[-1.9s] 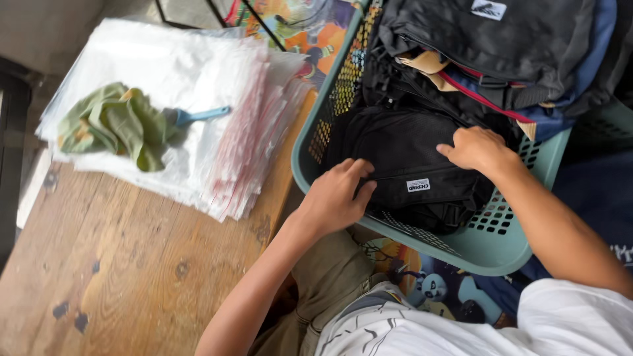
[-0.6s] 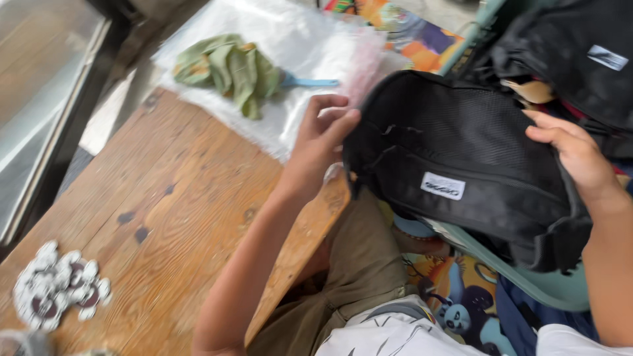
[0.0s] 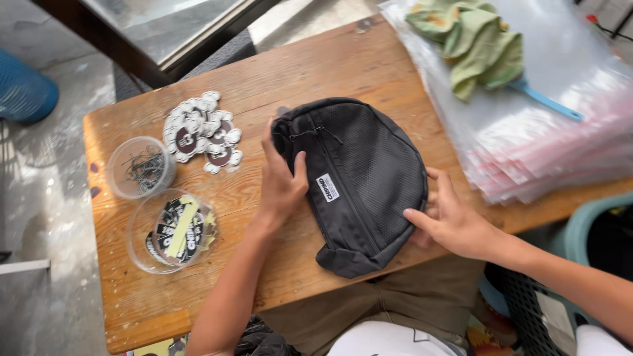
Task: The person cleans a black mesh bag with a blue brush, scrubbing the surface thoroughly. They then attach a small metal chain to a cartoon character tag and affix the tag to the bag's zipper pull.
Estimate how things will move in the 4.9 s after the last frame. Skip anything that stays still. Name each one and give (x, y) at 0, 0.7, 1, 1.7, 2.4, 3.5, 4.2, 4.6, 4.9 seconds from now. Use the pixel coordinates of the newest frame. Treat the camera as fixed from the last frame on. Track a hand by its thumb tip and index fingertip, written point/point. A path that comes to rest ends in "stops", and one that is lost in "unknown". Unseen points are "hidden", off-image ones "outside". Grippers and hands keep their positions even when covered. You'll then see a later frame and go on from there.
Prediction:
light blue brush: (542, 99) (542, 99) (549, 91) (339, 178) (370, 223) (350, 107) (417, 213) (417, 186) (403, 125)
left hand: (301, 153)/(272, 118) (310, 155)/(290, 149) (306, 155)/(295, 146) (300, 163)/(292, 149) (299, 158)/(281, 147) (321, 176)/(325, 146) stops
right hand: (407, 210)/(417, 172) (540, 101)/(558, 86) (545, 99)/(560, 102) (348, 182)/(335, 172) (376, 222)/(365, 228) (357, 112)/(347, 102) (428, 220)/(416, 218) (427, 195)/(415, 192) (409, 133)/(408, 132)

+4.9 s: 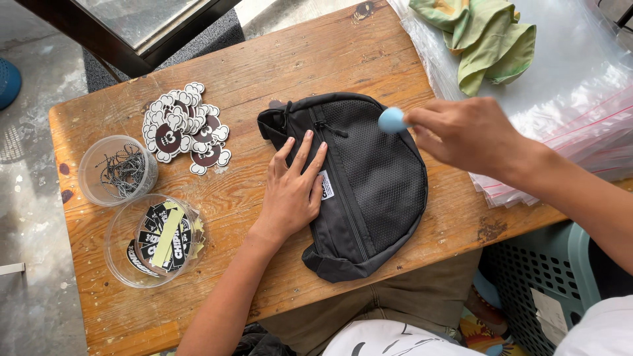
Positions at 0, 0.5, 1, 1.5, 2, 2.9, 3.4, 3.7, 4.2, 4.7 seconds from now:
light blue brush: (408, 121) (405, 126) (395, 237) (438, 171) (418, 125) (337, 162) (361, 231) (361, 253) (344, 193) (329, 146)
left hand: (320, 178)/(326, 146) (318, 180)/(326, 146) (318, 177)/(325, 143) (320, 178)/(326, 148) (318, 180)/(327, 145) (301, 166)/(297, 137) stops
right hand: (414, 130)/(414, 127) (411, 129)/(407, 124) (402, 239)/(397, 236) (452, 184)/(443, 181) (428, 133)/(417, 121) (351, 170)/(341, 161) (369, 228)/(362, 228) (365, 250)/(363, 256) (358, 197)/(345, 189) (336, 155)/(333, 146)

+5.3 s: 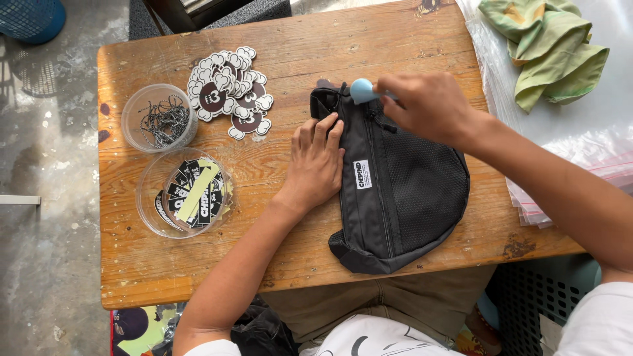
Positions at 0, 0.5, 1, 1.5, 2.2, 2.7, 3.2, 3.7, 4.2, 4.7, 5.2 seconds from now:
black mesh bag: (399, 175) (399, 175) (399, 175) (392, 181) (403, 181) (400, 183) (391, 181) (391, 183) (389, 182) (389, 187) (394, 190)
light blue brush: (377, 92) (450, 122) (519, 201) (509, 201) (425, 81) (500, 181) (551, 204) (484, 157) (475, 219) (480, 155) (506, 193)
left hand: (340, 150)/(342, 123) (342, 153)/(343, 125) (371, 148)/(369, 135) (422, 126)/(441, 109) (430, 115)/(443, 113) (434, 118)/(442, 111) (471, 181)/(437, 182) (448, 171)/(430, 187) (448, 165)/(431, 184) (448, 170)/(431, 186) (455, 190)/(456, 186)
right hand: (389, 100)/(379, 92) (458, 132)/(457, 122) (528, 210)/(524, 196) (517, 210)/(513, 199) (434, 78)/(426, 76) (508, 184)/(502, 184) (558, 214)/(550, 195) (492, 163)/(482, 152) (480, 224)/(473, 215) (483, 161)/(476, 151) (512, 206)/(510, 191)

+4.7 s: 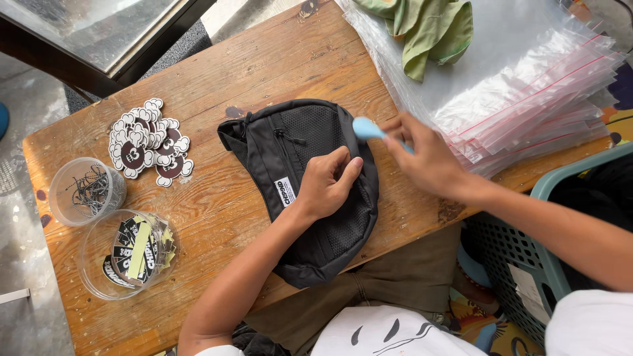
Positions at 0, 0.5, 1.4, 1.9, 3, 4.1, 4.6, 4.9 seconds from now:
light blue brush: (382, 135) (411, 164) (279, 120) (394, 216) (356, 221) (286, 143) (278, 101) (358, 161)
left hand: (356, 158)/(348, 177) (368, 175)/(368, 171) (276, 176)/(277, 158) (280, 175)/(280, 159) (276, 176)/(278, 159) (269, 182)/(257, 147) (273, 181)/(259, 145) (273, 182)/(262, 150)
right hand: (384, 140)/(379, 132) (419, 175)/(415, 162) (285, 121)/(276, 113) (405, 222)/(394, 217) (372, 230)/(355, 219) (297, 147)/(284, 137) (285, 105)/(281, 94) (379, 174)/(377, 156)

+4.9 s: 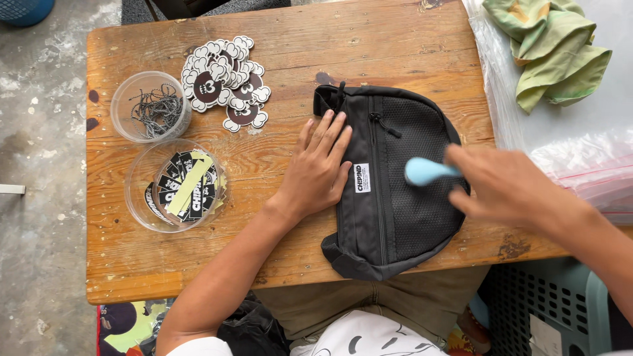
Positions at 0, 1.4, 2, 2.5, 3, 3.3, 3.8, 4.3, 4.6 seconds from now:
black mesh bag: (396, 178) (395, 157) (395, 168) stops
light blue brush: (438, 171) (468, 77) (375, 115) (358, 89) (359, 120) (384, 226) (399, 226) (454, 205) (435, 205)
left hand: (349, 164)/(351, 128) (353, 149)/(354, 155) (345, 172)/(342, 131) (347, 174)/(348, 133) (343, 175)/(343, 139) (344, 174)/(344, 139) (345, 178)/(347, 139) (344, 175)/(364, 153) (392, 231)/(383, 189)
right hand: (457, 192)/(461, 173) (463, 97)/(477, 98) (379, 118)/(385, 113) (366, 98)/(363, 88) (368, 132)/(359, 118) (394, 224)/(384, 229) (410, 226)/(400, 228) (470, 218)/(457, 208) (447, 204)/(435, 199)

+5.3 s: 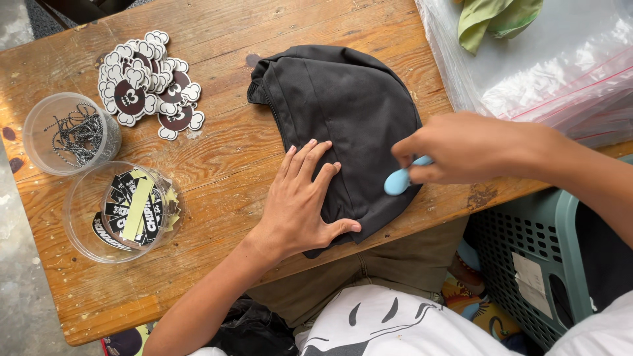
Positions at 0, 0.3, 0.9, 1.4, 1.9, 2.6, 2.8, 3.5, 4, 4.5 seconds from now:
black mesh bag: (343, 143) (343, 143) (343, 143) (343, 143) (343, 143) (354, 151) stops
light blue brush: (409, 173) (368, 204) (408, 176) (419, 155) (425, 165) (392, 55) (336, 56) (405, 93) (395, 147) (399, 146)
left hand: (363, 231)/(337, 169) (364, 236)/(337, 167) (349, 215)/(341, 170) (357, 226)/(340, 167) (359, 224)/(342, 170) (334, 173)/(331, 152) (328, 164)/(337, 131) (330, 166)/(340, 135) stops
right hand: (415, 177)/(414, 176) (373, 196)/(381, 200) (416, 166)/(424, 173) (423, 163)/(418, 149) (438, 177)/(429, 169) (401, 64)/(391, 48) (341, 59)/(328, 48) (413, 99)/(403, 90) (405, 148)/(391, 143) (406, 153)/(401, 146)

